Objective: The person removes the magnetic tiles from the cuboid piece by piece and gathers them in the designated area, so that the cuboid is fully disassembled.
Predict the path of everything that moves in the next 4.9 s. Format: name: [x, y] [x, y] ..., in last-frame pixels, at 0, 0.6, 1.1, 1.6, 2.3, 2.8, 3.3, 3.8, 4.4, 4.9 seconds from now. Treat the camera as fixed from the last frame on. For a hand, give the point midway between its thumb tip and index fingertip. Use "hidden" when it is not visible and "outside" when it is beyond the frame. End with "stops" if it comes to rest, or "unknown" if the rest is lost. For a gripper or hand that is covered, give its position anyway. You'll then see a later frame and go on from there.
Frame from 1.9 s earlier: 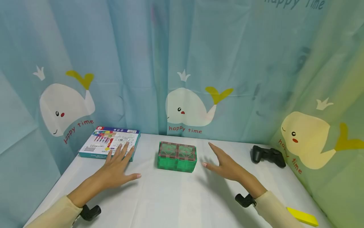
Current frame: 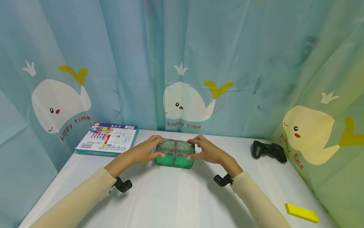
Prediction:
pink square magnetic tile: [185, 148] [185, 148] [185, 148] [201, 139] [241, 154] [241, 157] [238, 156] stops
right hand: [194, 149] [194, 149] [194, 149] [210, 140] [250, 154] [250, 157] [248, 157] [231, 152] [199, 146] [200, 148]

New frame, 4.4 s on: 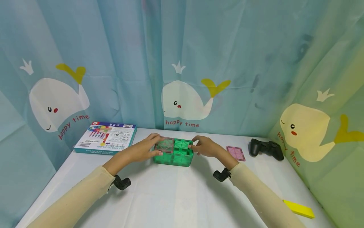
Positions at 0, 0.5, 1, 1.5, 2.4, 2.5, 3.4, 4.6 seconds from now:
green square magnetic tile: [192, 153] [192, 153] [195, 154] [204, 149] [217, 150] stops
right hand: [197, 144] [198, 146] [204, 149] [215, 143] [228, 147] [228, 147] [216, 143] [190, 160]

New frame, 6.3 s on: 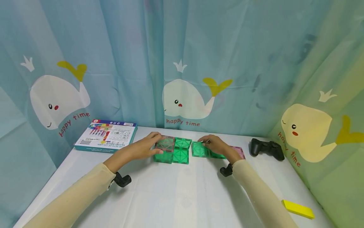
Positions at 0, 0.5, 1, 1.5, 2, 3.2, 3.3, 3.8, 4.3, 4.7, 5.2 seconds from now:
green square magnetic tile: [183, 143] [183, 143] [183, 143] [181, 143] [182, 144] [218, 141] [225, 146] [246, 172] [244, 174] stops
right hand: [208, 143] [206, 144] [202, 135] [190, 142] [191, 142] [228, 137] [235, 141] [253, 164] [250, 167] [249, 166] [231, 159]

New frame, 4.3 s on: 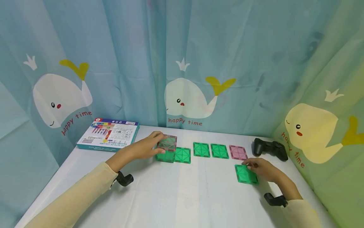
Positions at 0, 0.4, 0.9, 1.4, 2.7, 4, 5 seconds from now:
green square magnetic tile: [183, 155] [183, 155] [183, 155] [183, 155] [184, 155] [227, 165] [223, 173]
right hand: [253, 167] [252, 167] [234, 160] [198, 155] [192, 151] [238, 158] [230, 167]

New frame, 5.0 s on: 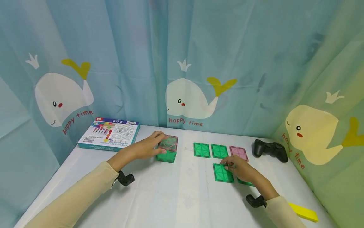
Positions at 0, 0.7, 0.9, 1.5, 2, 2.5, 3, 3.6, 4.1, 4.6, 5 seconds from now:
pink square magnetic tile: [169, 143] [169, 143] [169, 143] [169, 143] [168, 141] [182, 136] [202, 160] [201, 167] stops
right hand: [230, 167] [204, 146] [190, 140] [180, 138] [178, 136] [194, 132] [213, 153] [212, 162] [211, 164] [210, 162] [192, 153]

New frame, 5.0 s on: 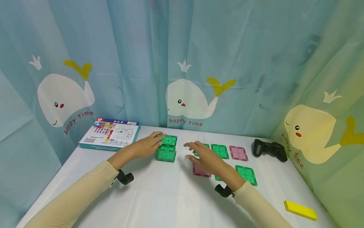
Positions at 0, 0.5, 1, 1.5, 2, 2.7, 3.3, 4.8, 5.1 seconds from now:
green square magnetic tile: [167, 156] [165, 156] [165, 156] [169, 155] [201, 166] [202, 189] stops
right hand: [192, 153] [176, 153] [174, 153] [178, 153] [209, 160] [209, 180] [208, 182] [177, 140] [178, 139]

